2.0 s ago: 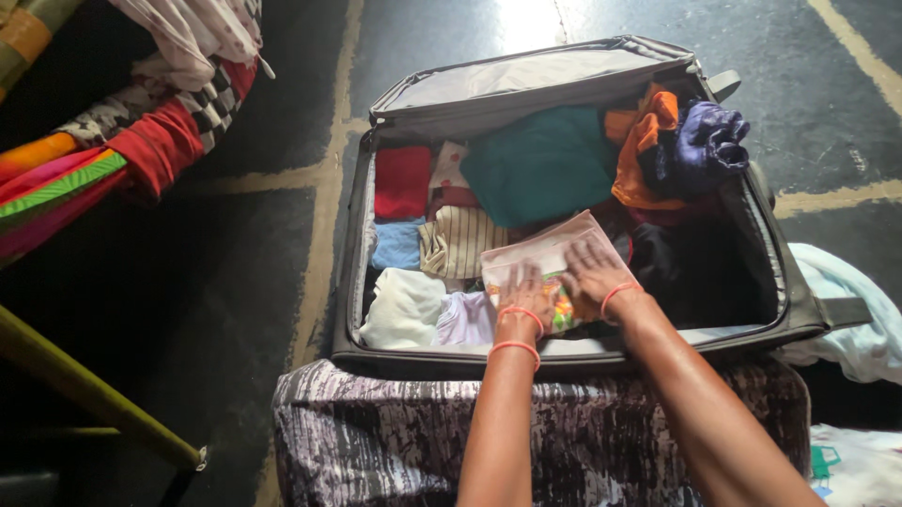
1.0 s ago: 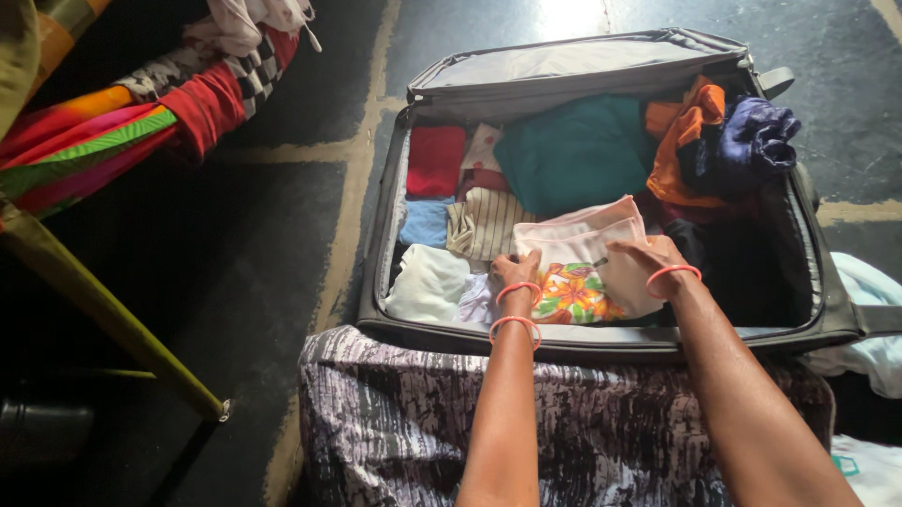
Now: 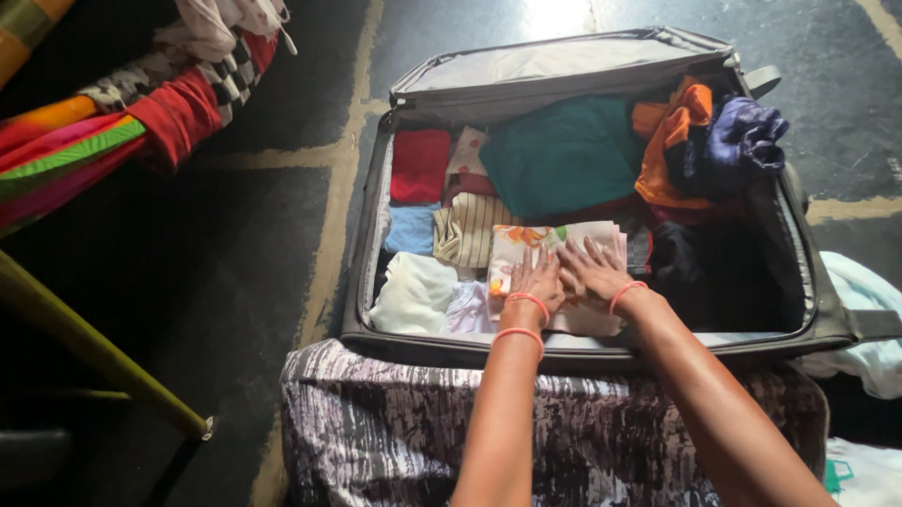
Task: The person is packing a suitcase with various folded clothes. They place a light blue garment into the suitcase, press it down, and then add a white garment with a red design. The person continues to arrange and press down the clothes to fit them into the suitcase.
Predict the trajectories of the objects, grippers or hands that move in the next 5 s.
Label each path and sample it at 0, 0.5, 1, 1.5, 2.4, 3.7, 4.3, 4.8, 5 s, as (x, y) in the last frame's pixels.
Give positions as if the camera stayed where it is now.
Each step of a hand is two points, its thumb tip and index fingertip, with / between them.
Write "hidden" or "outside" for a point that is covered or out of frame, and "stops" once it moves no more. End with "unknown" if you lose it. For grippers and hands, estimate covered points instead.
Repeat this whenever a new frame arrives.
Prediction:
left hand: (558, 273)/(552, 244) (506, 271)/(470, 259) (499, 266)/(482, 270) (519, 260)/(513, 274) (529, 290)/(515, 255) (500, 269)/(472, 251) (548, 282)/(533, 249) (524, 271)/(499, 250) (550, 263)/(547, 236)
right hand: (569, 273)/(566, 242) (601, 250)/(614, 229) (567, 274)/(568, 266) (566, 274)/(567, 267) (550, 269)/(563, 237) (562, 293)/(613, 245) (554, 287)/(574, 250) (612, 254)/(642, 232) (576, 270)/(586, 232)

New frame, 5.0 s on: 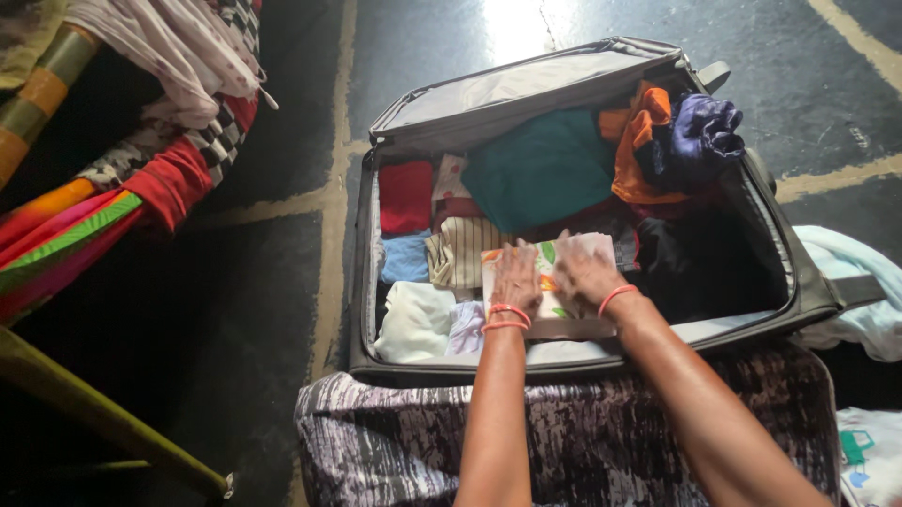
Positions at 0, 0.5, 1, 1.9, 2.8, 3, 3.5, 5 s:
left hand: (534, 272)/(529, 246) (522, 281)/(492, 260) (547, 284)/(542, 259) (545, 287)/(532, 257) (547, 278)/(539, 252) (535, 275)/(516, 251) (530, 265)/(516, 237) (537, 278)/(518, 253)
right hand: (559, 275)/(564, 238) (589, 263)/(602, 233) (552, 293)/(550, 260) (554, 292)/(553, 261) (552, 282)/(552, 253) (562, 273)/(567, 246) (557, 269)/(564, 235) (558, 279)/(568, 249)

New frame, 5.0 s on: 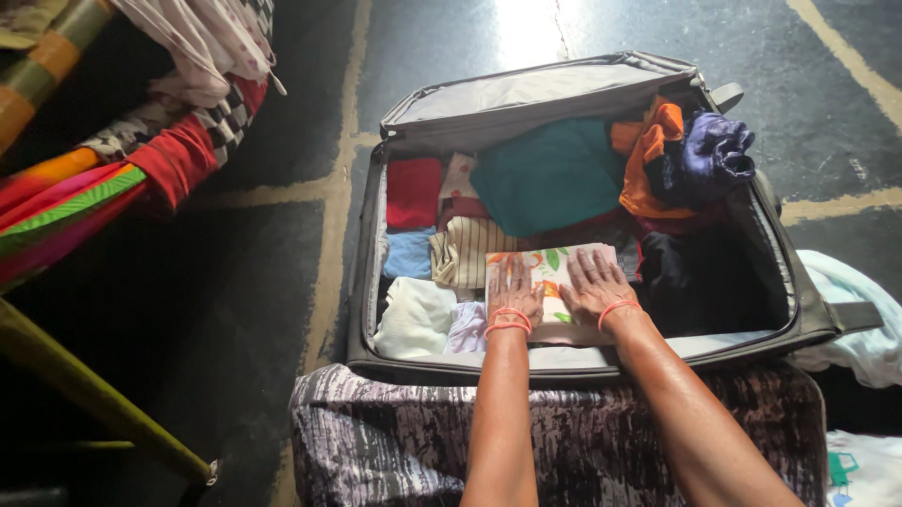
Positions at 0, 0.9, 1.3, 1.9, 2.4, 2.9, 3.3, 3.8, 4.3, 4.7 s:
left hand: (541, 286)/(523, 260) (543, 284)/(527, 257) (514, 281)/(480, 263) (539, 280)/(518, 253) (523, 270)/(499, 245) (543, 283)/(526, 255) (513, 276)/(485, 255) (542, 284)/(526, 257) (519, 273)/(491, 247) (541, 282)/(524, 256)
right hand: (563, 288)/(574, 259) (564, 283)/(573, 253) (591, 270)/(613, 240) (563, 280)/(571, 250) (579, 267)/(594, 236) (565, 282)/(574, 251) (586, 269)/(605, 239) (560, 288)/(565, 258) (573, 271)/(587, 238) (556, 288)/(559, 260)

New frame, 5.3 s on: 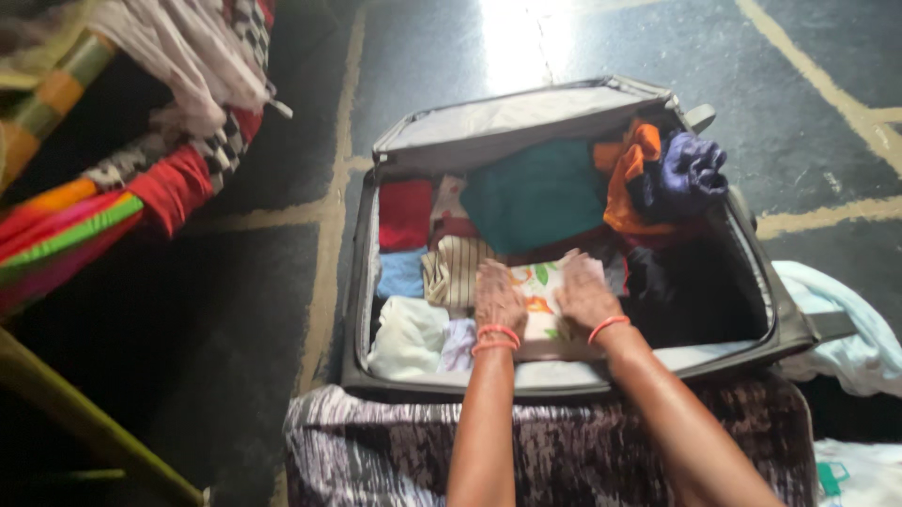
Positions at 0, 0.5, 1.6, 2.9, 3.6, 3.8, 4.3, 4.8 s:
folded cream cloth with orange flowers: (544, 308) (534, 309) (519, 270) outside outside outside hidden hidden
grey patterned garment: (615, 275) (615, 275) (615, 275) (615, 275) (615, 275) (615, 275) (593, 263) (562, 280)
left hand: (519, 293)/(496, 265) (508, 303)/(483, 283) (498, 252)/(486, 240) outside/(858, 468) outside outside (591, 296)/(582, 286) (529, 300)/(532, 294)
right hand: (559, 296)/(567, 268) (556, 296)/(570, 268) (548, 280)/(543, 274) outside outside outside (846, 430)/(869, 411) (587, 305)/(565, 266)

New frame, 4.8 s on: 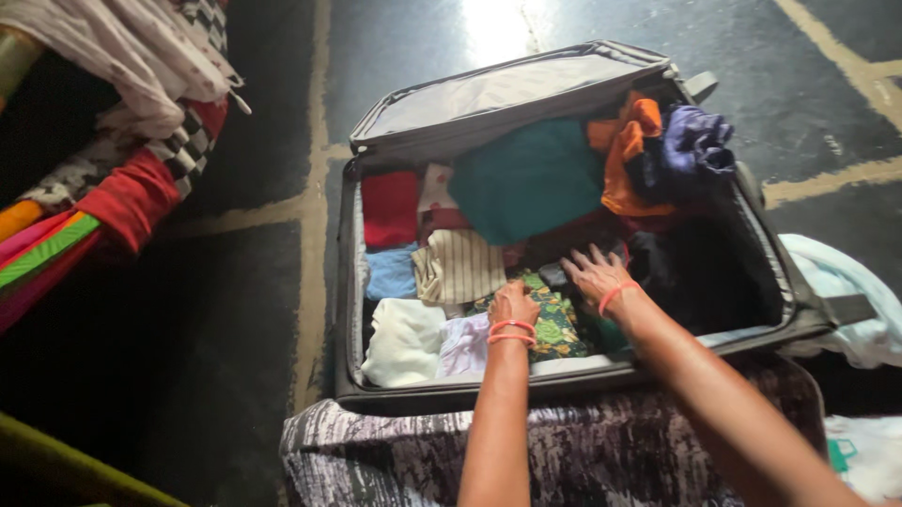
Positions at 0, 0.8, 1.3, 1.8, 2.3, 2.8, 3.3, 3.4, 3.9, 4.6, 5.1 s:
grey patterned garment: (558, 273) (535, 290) (538, 301) (535, 301) (552, 298) (546, 302) (543, 309) (543, 306) (540, 301) (540, 324) (537, 318)
left hand: (524, 296)/(528, 289) (505, 270)/(510, 289) (520, 295)/(505, 297) (518, 299)/(495, 279) (526, 282)/(518, 254) (537, 302)/(512, 282) (533, 295)/(518, 266) (538, 305)/(526, 274) (515, 299)/(481, 285) (521, 323)/(489, 308) (537, 324)/(519, 300)
right hand: (585, 298)/(561, 258) (549, 302)/(538, 285) (555, 294)/(567, 266) (534, 308)/(533, 278) (566, 276)/(573, 249) (554, 298)/(561, 271) (546, 297)/(543, 273) (539, 307)/(532, 279) (569, 284)/(587, 255) (565, 311)/(579, 284) (547, 326)/(549, 298)

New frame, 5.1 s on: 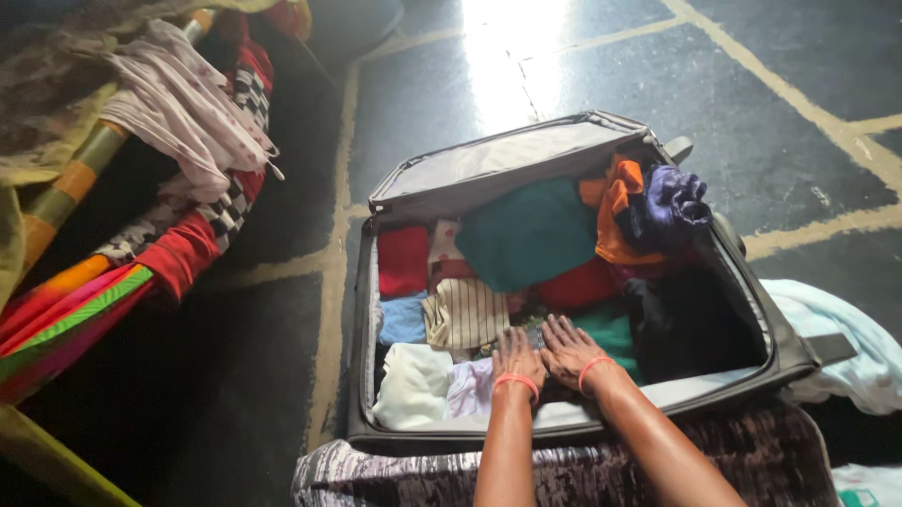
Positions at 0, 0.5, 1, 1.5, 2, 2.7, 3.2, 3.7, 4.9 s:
grey patterned garment: (536, 346) (537, 340) (533, 347) (512, 353) (523, 347) (526, 348) (525, 351) (528, 343) (536, 340)
left hand: (537, 353)/(519, 329) (511, 332)/(483, 318) (530, 343)/(509, 321) (502, 333)/(491, 315) (505, 347)/(475, 334) (524, 351)/(498, 334) (512, 329)/(495, 307) (516, 348)/(487, 333) (515, 332)/(491, 309)
right hand: (546, 355)/(548, 327) (557, 318)/(570, 289) (538, 340)/(546, 314) (518, 330)/(520, 306) (545, 333)/(559, 309) (537, 346)/(539, 321) (529, 321)/(533, 293) (547, 337)/(557, 311) (548, 317)/(555, 292)

